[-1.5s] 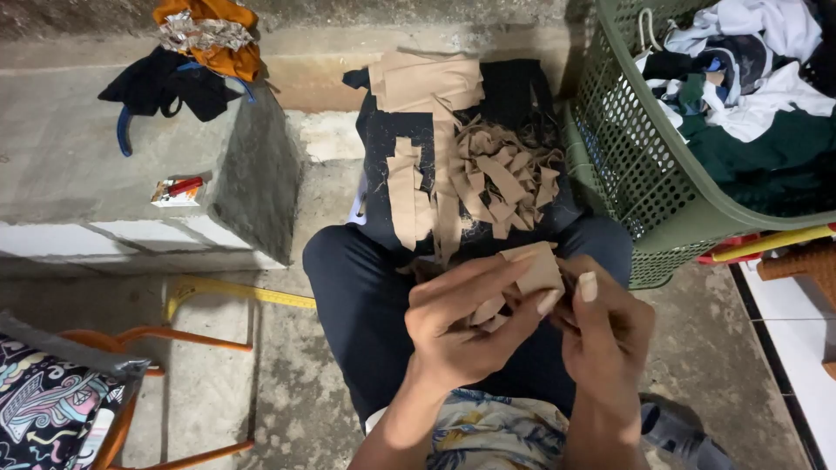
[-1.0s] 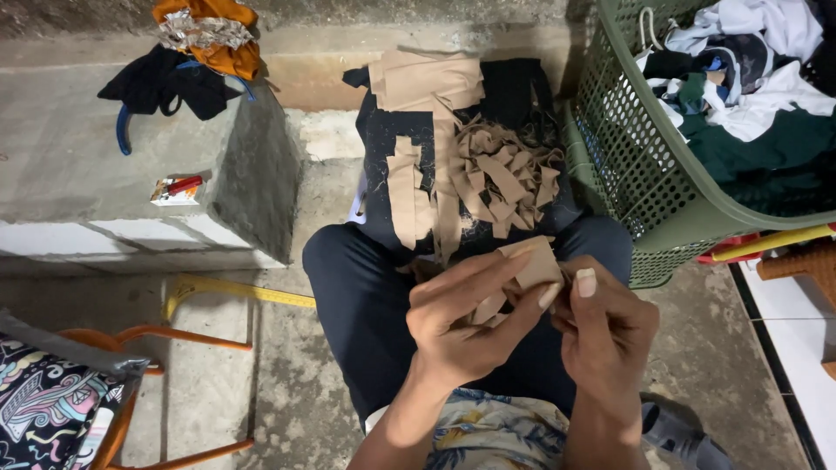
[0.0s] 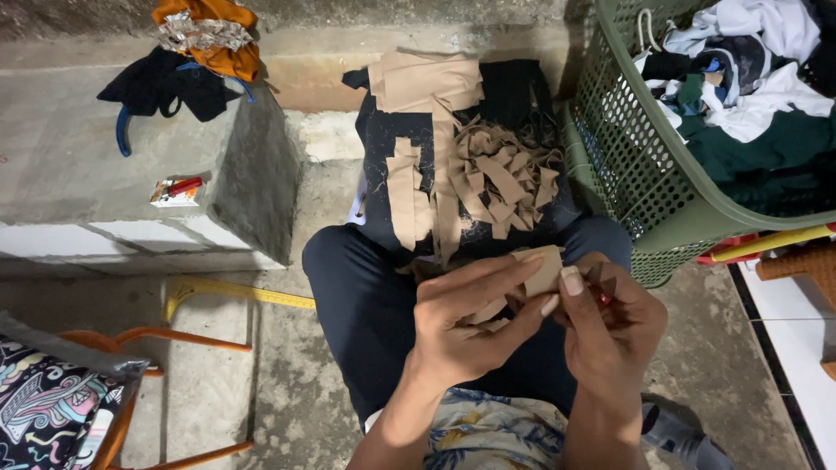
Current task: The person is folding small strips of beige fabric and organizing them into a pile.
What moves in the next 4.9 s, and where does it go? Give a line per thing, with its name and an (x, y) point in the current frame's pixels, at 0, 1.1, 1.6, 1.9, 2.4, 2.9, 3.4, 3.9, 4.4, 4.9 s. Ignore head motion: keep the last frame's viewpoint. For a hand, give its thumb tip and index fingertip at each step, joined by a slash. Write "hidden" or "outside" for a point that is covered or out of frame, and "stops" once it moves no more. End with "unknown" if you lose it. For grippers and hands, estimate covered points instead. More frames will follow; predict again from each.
left hand: (542, 307)/(531, 261) (543, 309)/(531, 260) (545, 307)/(534, 261) (544, 308)/(536, 259) (548, 312)/(538, 265) (546, 313)/(539, 267) (548, 313)/(539, 265) (547, 316)/(539, 259) (548, 314)/(541, 257) (549, 326)/(541, 260)
right hand: (570, 281)/(575, 313) (574, 282)/(569, 281) (577, 281)/(572, 295) (580, 279)/(580, 303) (584, 287)/(573, 291) (584, 287)/(576, 300) (585, 283)/(575, 289) (584, 279)/(575, 287) (600, 280)/(599, 301) (589, 277)/(586, 269)

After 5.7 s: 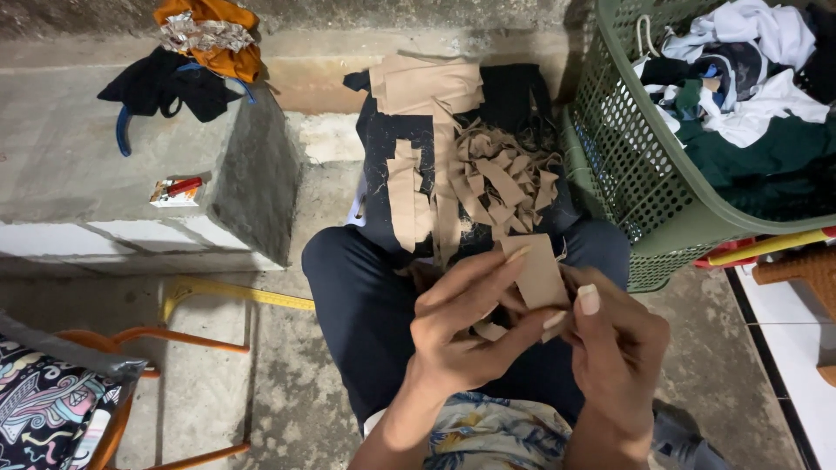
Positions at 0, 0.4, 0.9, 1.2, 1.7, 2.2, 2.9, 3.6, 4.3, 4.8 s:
right hand: (586, 298)/(550, 285) (588, 293)/(553, 284) (590, 290)/(564, 274) (591, 288)/(562, 273) (590, 289)/(559, 278) (585, 289)/(556, 277) (587, 290)/(563, 323) (587, 291)/(558, 310) (589, 288)/(556, 291) (607, 290)/(587, 334)

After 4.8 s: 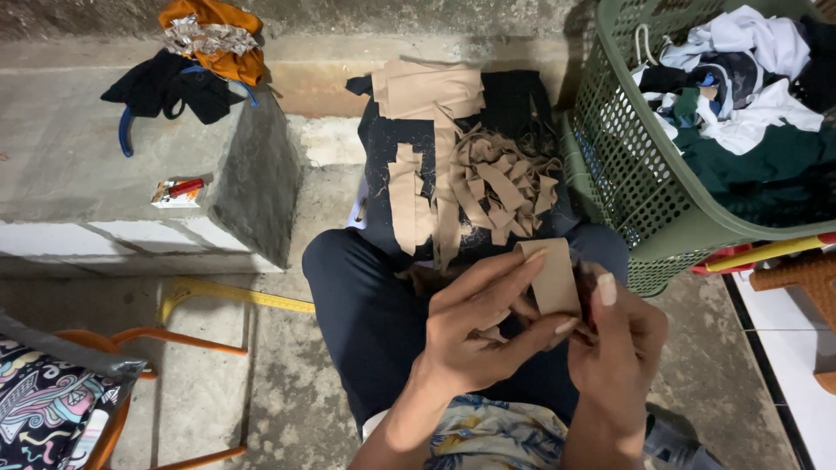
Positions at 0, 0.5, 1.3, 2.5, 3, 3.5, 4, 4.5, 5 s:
beige fabric strip: (553, 277) (539, 273) (523, 269) stops
small red thread snips: (589, 308) (594, 306) (593, 307) (596, 305) (560, 300) hidden hidden hidden hidden
left hand: (561, 323)/(537, 262) (541, 320)/(528, 239) (528, 294)/(515, 237) (526, 306)/(516, 237) (522, 300)/(502, 240) (541, 297)/(517, 235) (537, 297)/(510, 235) stops
right hand: (611, 291)/(591, 335) (562, 296)/(563, 290) (552, 305)/(552, 275) (562, 293)/(560, 293) (570, 300)/(541, 275) (569, 301)/(547, 300) (570, 298)/(541, 303) stops

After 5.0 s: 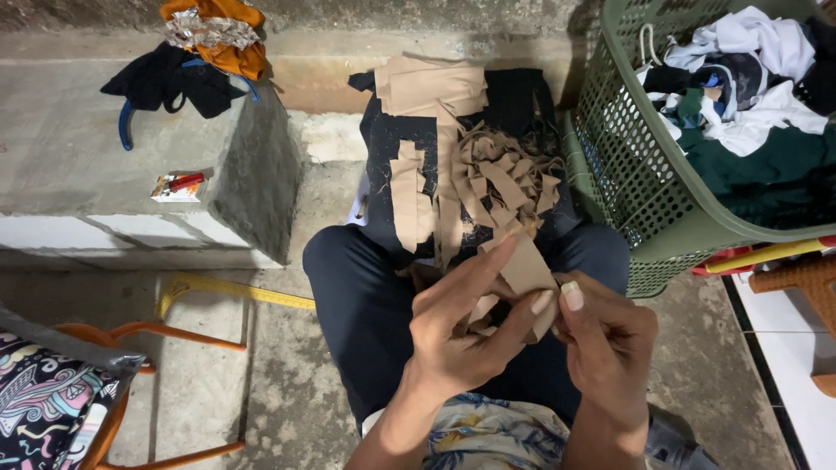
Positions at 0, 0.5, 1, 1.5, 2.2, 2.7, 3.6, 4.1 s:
beige fabric strip: (526, 268) (529, 269) (534, 273) (538, 279) stops
left hand: (540, 300)/(514, 241) (542, 300)/(519, 240) (542, 303)/(521, 244) (548, 319)/(537, 251) stops
right hand: (572, 299)/(549, 308) (574, 294)/(549, 316) (586, 296)/(553, 277) (573, 299)/(562, 296) (580, 294)/(576, 282) (581, 294)/(577, 295) (575, 301)/(572, 301) (590, 294)/(581, 283)

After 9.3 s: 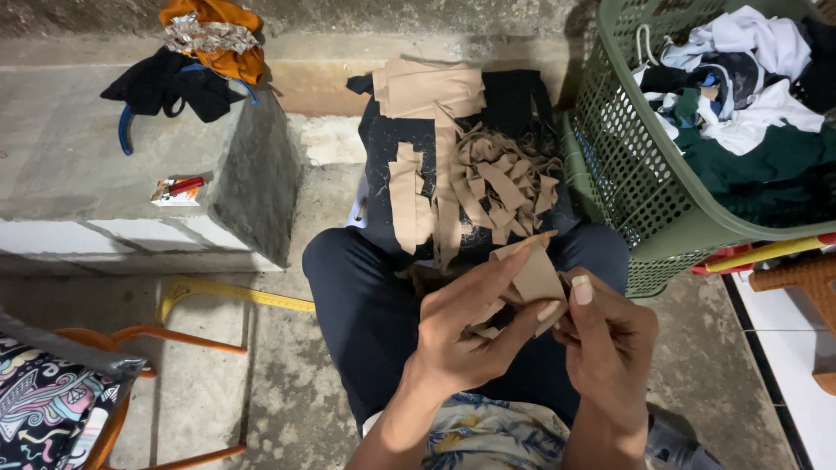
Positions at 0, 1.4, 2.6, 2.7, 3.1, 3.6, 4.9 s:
right hand: (582, 290)/(565, 336) (582, 289)/(563, 335) (579, 290)/(557, 327) (579, 290)/(559, 330) (579, 290)/(561, 334) (559, 292)/(550, 288) (561, 297)/(557, 291)

